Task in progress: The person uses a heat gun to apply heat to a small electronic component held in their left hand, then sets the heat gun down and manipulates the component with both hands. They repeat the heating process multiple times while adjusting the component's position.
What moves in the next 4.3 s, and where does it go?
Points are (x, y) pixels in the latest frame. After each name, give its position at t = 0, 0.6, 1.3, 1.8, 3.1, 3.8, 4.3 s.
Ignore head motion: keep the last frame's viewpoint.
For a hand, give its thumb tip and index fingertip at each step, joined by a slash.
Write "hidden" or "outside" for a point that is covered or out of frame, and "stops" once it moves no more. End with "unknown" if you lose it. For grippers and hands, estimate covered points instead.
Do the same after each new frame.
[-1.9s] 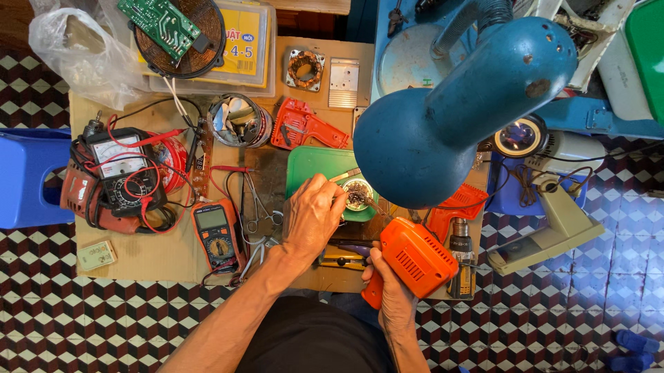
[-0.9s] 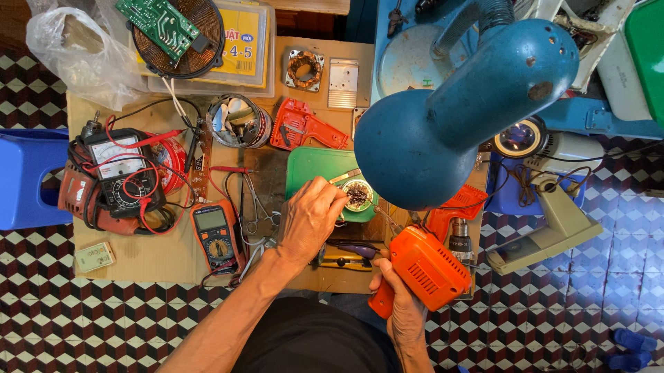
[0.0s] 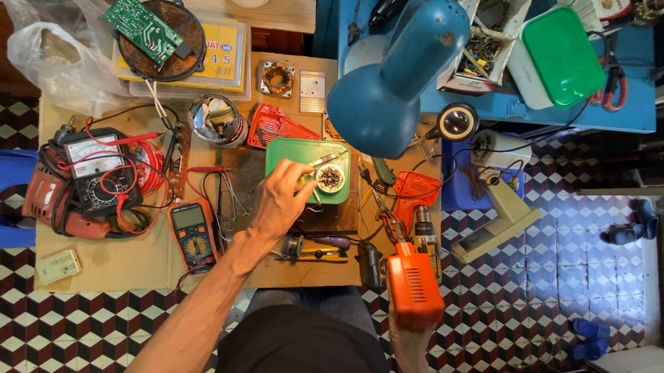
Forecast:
orange soldering gun: (414, 287) (374, 255) (363, 270) (380, 252) stops
small grey transformer with metal prongs and wires: (303, 172) (304, 174) (304, 204) (314, 194) (310, 209) (320, 221) (319, 220)
left hand: (317, 181)/(310, 171) (202, 323)/(188, 304) (308, 236)/(295, 195) (316, 213)/(312, 181) (323, 232)/(310, 195) (337, 245)/(328, 209) (335, 242)/(324, 207)
right hand: (390, 285)/(398, 273) (381, 254)/(389, 239) (369, 266)/(386, 243) (334, 238)/(343, 218) (354, 236)/(350, 231) (366, 238)/(360, 232) (369, 236)/(361, 229)

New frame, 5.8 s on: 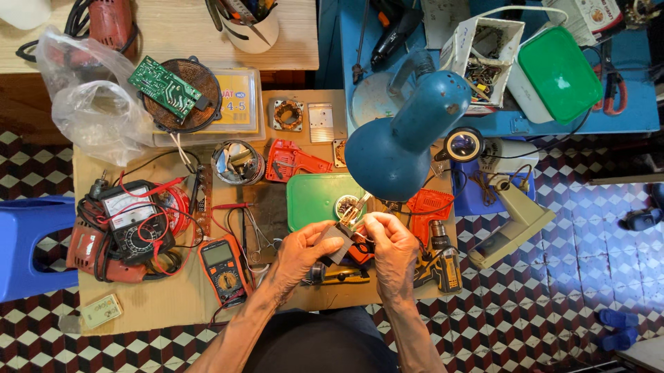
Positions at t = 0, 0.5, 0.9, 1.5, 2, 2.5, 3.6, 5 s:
small grey transformer with metal prongs and wires: (335, 240) (339, 240) (345, 245) (355, 243) (357, 248) (360, 252) (358, 249) (310, 234)
left hand: (337, 241)/(338, 224) (334, 233)/(344, 235) (335, 232)/(343, 233) (342, 225)/(355, 226) (342, 233)/(359, 235) (345, 237)/(359, 241) (350, 236)/(360, 239) (324, 245)/(317, 214)
right hand: (371, 219)/(363, 217) (372, 213)/(366, 213) (374, 211)/(367, 213) (383, 204)/(375, 209) (379, 209)/(376, 214) (384, 212)/(378, 215) (388, 215)/(381, 217) (355, 227)/(348, 223)

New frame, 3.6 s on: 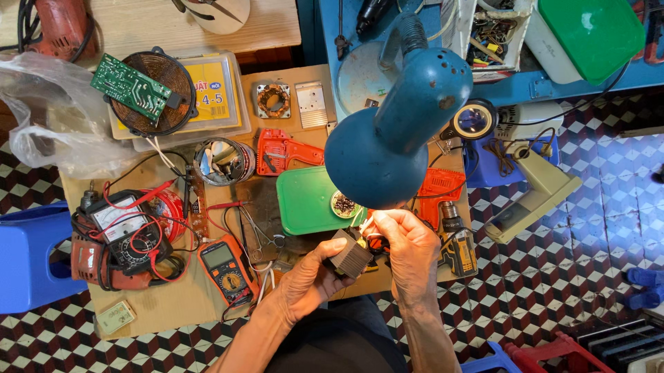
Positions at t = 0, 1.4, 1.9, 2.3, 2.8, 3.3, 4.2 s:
small grey transformer with metal prongs and wires: (350, 255) (293, 242) (301, 223) (303, 218) stops
left hand: (339, 242)/(353, 239) (312, 253)/(303, 216) (314, 232)/(306, 197) (316, 228)/(308, 194) (315, 226)/(311, 193) (308, 240)/(303, 224) (334, 244)/(332, 235)
right hand: (381, 215)/(374, 217) (346, 229)/(339, 223) (349, 225)/(343, 221) (347, 222)/(341, 218) (345, 226)/(339, 222) (349, 224)/(341, 222) (358, 226)/(345, 227)

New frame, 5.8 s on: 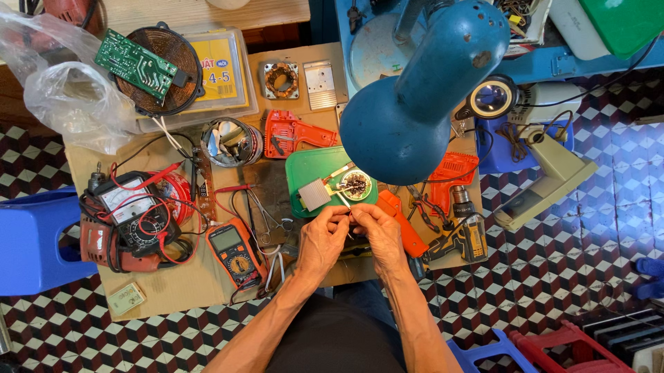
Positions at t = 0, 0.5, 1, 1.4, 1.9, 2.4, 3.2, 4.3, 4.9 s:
orange soldering gun: (390, 206) (390, 206) (380, 216) (381, 214) (397, 222) (445, 262) (421, 241) (419, 243) (419, 238)
small grey transformer with metal prongs and wires: (313, 195) (313, 194) (314, 194) (318, 193) (324, 183) (328, 183) (317, 194) (328, 182) (330, 181)
left hand: (346, 219)/(347, 210) (347, 219)/(349, 206) (323, 220)/(323, 205) (315, 208)/(312, 193) (342, 190)/(338, 176) (342, 196)/(339, 170) (331, 203)/(319, 172) (343, 186)/(340, 181) (342, 186)/(338, 183)
right hand: (358, 211)/(351, 209) (360, 212)/(352, 206) (398, 229)/(407, 213) (395, 236)/(406, 207) (405, 239)/(422, 212) (401, 262)/(407, 245) (385, 255)/(397, 239) (382, 249)/(394, 235) (381, 245)/(393, 235)

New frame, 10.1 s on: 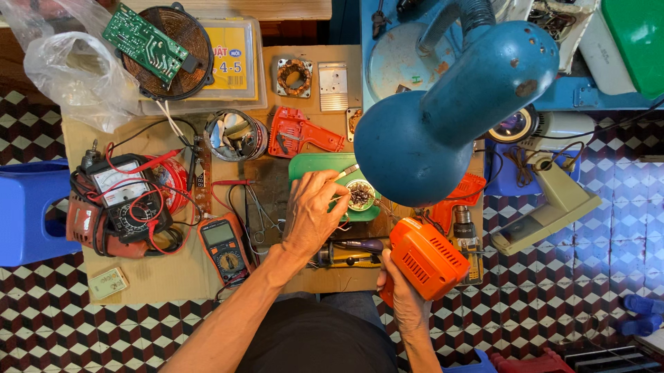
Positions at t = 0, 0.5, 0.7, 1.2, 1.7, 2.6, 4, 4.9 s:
orange soldering gun: (427, 258) (425, 257) (425, 256) (428, 260) (413, 263) (409, 259) (419, 259) (426, 264)
right hand: (386, 255)/(388, 253) (384, 253)/(387, 252) (384, 253)/(388, 249) (386, 258)/(389, 256) (374, 263)/(381, 256) (370, 258)/(389, 239) (379, 255)/(383, 253) (382, 260)/(387, 249)

